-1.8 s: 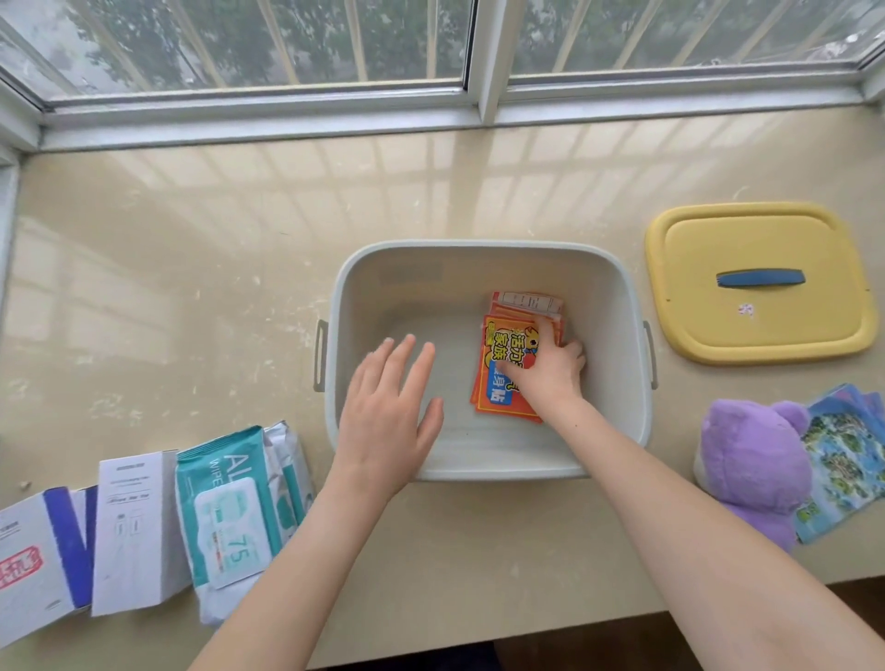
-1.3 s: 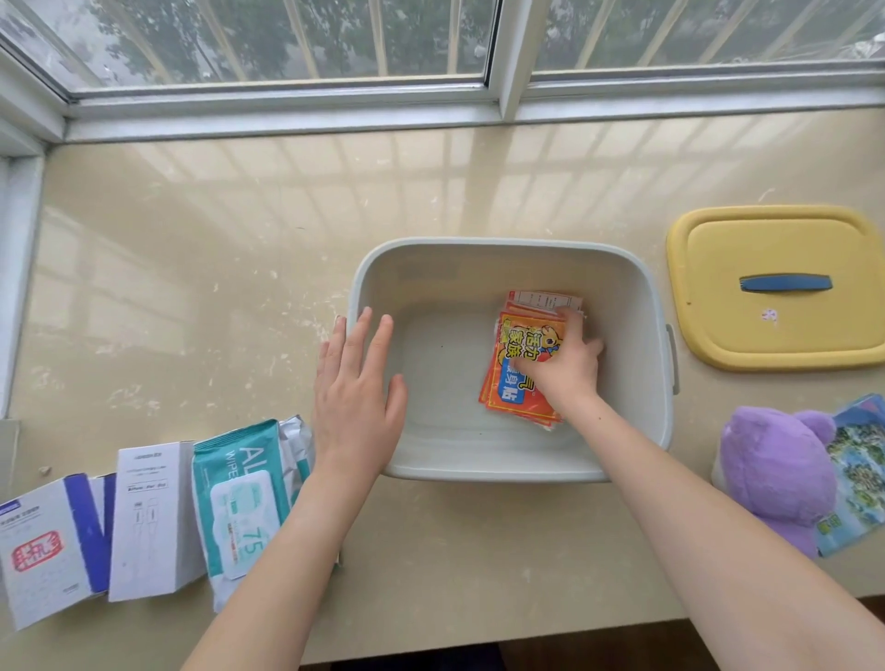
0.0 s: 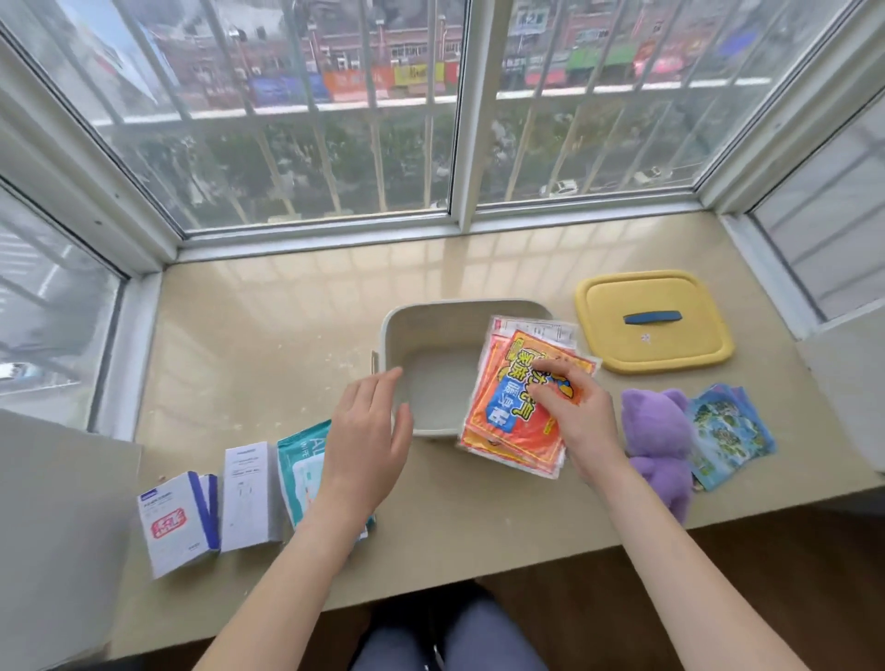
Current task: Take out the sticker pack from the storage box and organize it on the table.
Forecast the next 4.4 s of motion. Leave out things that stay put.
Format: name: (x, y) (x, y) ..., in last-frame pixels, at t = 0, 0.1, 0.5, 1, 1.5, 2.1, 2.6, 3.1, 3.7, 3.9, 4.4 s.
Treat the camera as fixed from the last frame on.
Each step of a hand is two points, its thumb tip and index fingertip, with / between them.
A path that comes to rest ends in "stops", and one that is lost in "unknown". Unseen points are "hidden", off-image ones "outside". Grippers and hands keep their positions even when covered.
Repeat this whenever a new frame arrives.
stack of orange sticker packs: (524, 397) (533, 436) (555, 535) (518, 498) (522, 498) (516, 498) (518, 501) (511, 511) (507, 513) stops
left hand: (398, 404)/(396, 375) (407, 439)/(405, 402) (449, 556)/(439, 508) (476, 528)/(464, 498) (480, 521)/(465, 490) (496, 506)/(479, 481) (513, 487)/(495, 455) (484, 513)/(464, 495) (481, 512)/(466, 493) (480, 511)/(463, 491) (498, 544)/(469, 496)
right hand: (528, 390)/(531, 370) (533, 428)/(537, 406) (555, 529)/(554, 512) (519, 498)/(510, 483) (548, 495)/(566, 465) (538, 492)/(555, 476) (532, 507)/(556, 492) (546, 507)/(566, 484) (539, 514)/(549, 499) (538, 512)/(546, 499) (517, 497)/(516, 481)

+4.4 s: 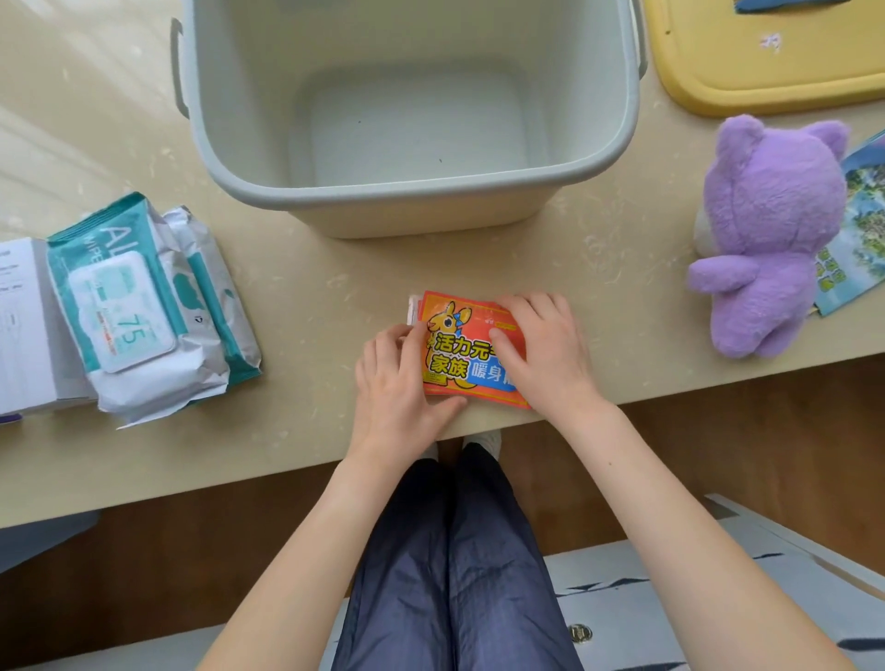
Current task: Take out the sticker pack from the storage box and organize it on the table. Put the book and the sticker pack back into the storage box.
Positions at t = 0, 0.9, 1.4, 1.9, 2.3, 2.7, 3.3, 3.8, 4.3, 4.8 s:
stack of blue illustrated booklets: (856, 228) (856, 228) (856, 228) (856, 228) (856, 228) (856, 228) (877, 215) (854, 249) (862, 259) (879, 246)
left hand: (462, 399)/(419, 328) (439, 365)/(406, 329) (366, 382)/(337, 265) unknown
right hand: (498, 327)/(500, 304) (518, 347)/(545, 310) (656, 349)/(668, 267) unknown

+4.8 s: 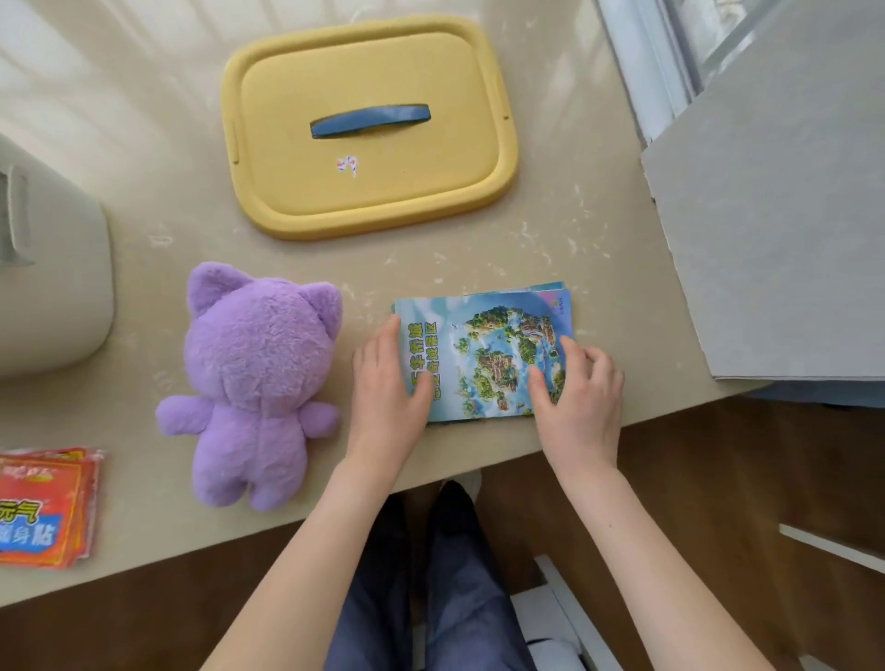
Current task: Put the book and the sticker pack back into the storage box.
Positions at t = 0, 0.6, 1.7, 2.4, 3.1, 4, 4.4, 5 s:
stack of blue illustrated booklets: (483, 354) (483, 356) (492, 377) (489, 374) (507, 377) (63, 637) outside (118, 520)
left hand: (420, 375)/(393, 319) (452, 412)/(421, 345) (427, 390)/(401, 335) (438, 414)/(436, 362) (441, 405)/(434, 355) outside outside outside
right hand: (536, 369)/(566, 341) (520, 341)/(529, 299) (526, 374)/(570, 348) (526, 392)/(554, 355) (546, 406)/(535, 354) outside/(71, 605) outside (122, 566)/(123, 503)

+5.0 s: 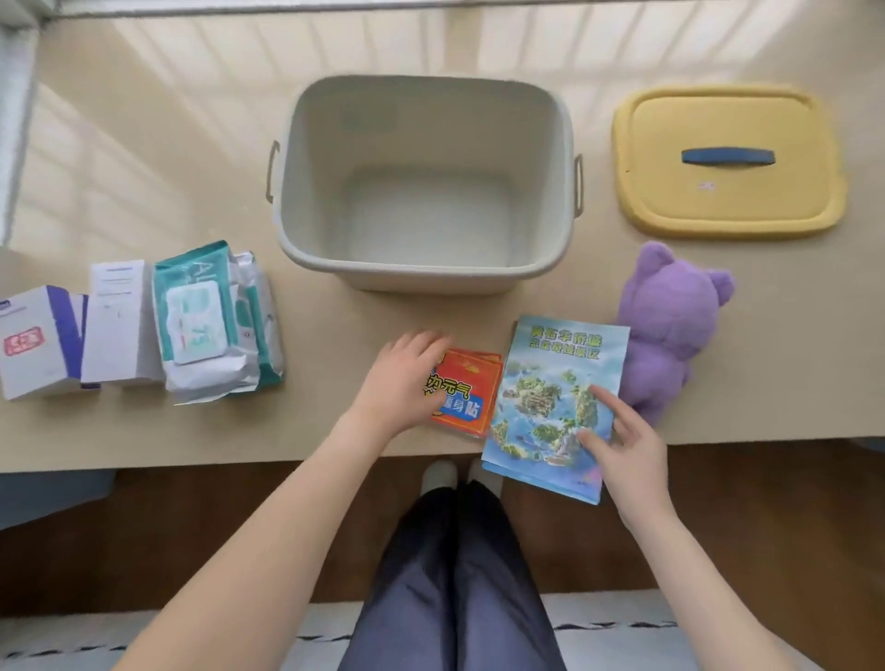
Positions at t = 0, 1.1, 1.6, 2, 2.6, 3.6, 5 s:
stack of orange sticker packs: (460, 392) (437, 440) (275, 275) (187, 138) (241, 201) (271, 229) (401, 197)
stack of blue illustrated booklets: (556, 407) (636, 424) (811, 170) (463, 84) (375, 151) (398, 208) (401, 249)
left hand: (439, 393)/(448, 341) (449, 459)/(420, 411) (257, 269)/(209, 214) (174, 114)/(150, 94) (234, 178)/(225, 179) (271, 217)/(254, 211) (408, 197)/(387, 180)
right hand: (583, 436)/(589, 392) (653, 458)/(680, 396) (757, 277)/(821, 138) (523, 178)/(542, 84) (426, 200)/(418, 148) (436, 242)/(432, 209) (529, 206)/(553, 129)

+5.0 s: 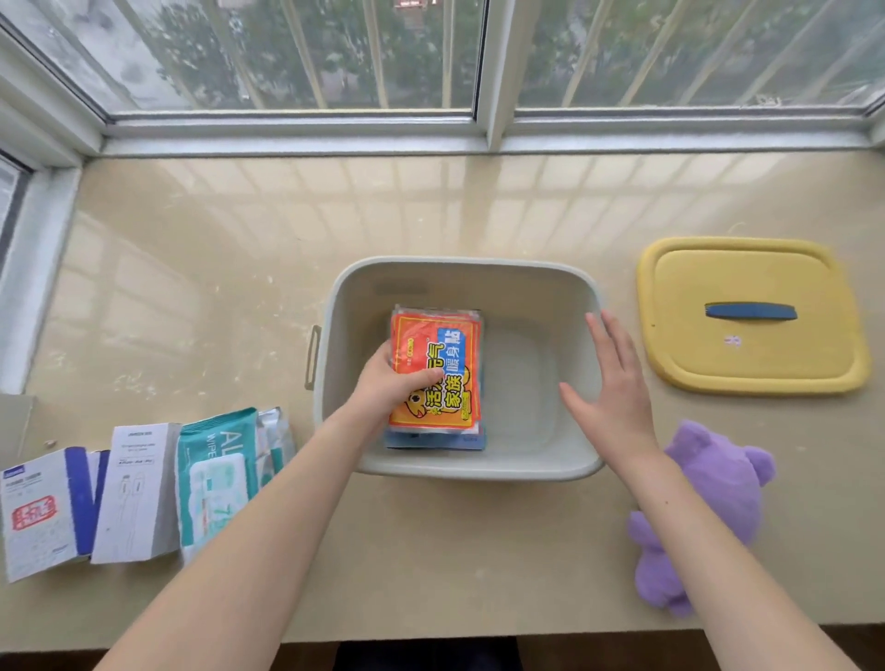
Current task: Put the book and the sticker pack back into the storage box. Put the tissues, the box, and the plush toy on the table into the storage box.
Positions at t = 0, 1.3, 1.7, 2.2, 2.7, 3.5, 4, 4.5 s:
teal and white wet wipe packs: (228, 477) (228, 477) (228, 477) (228, 477) (228, 477) (228, 477) (228, 477) (228, 498)
left hand: (445, 378)/(421, 351) (421, 363)/(396, 336) (411, 358)/(403, 329) (292, 564)/(289, 467) outside outside outside (125, 499)/(106, 453)
right hand: (566, 385)/(591, 319) (575, 385)/(586, 314) (571, 384)/(581, 321) (630, 523)/(626, 438) outside/(424, 593) outside (30, 612)/(60, 545) (202, 512)/(221, 453)

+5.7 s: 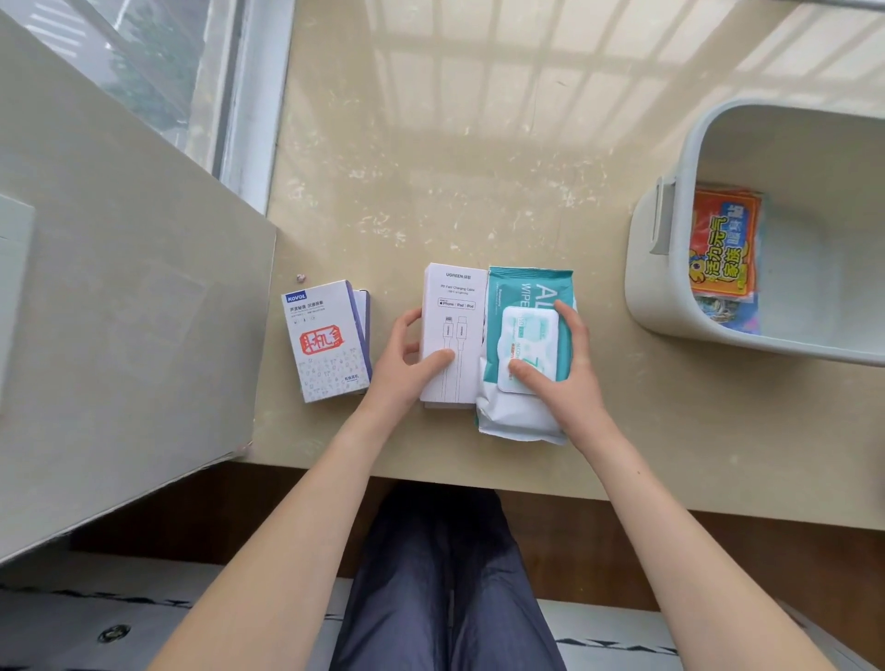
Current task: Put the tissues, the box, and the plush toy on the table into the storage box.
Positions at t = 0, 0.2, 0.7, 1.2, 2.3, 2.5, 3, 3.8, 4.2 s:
teal and white wet wipe packs: (528, 353) (538, 366) (788, 557) outside outside outside (757, 236) (719, 248) (743, 243)
white charging cable boxes: (454, 335) (455, 342) (492, 444) hidden outside (809, 199) (697, 204) (696, 217) (735, 216)
left hand: (451, 351)/(428, 311) (454, 361)/(426, 313) (466, 499)/(419, 306) unknown
right hand: (513, 364)/(552, 304) (525, 378)/(566, 314) (809, 626)/outside unknown

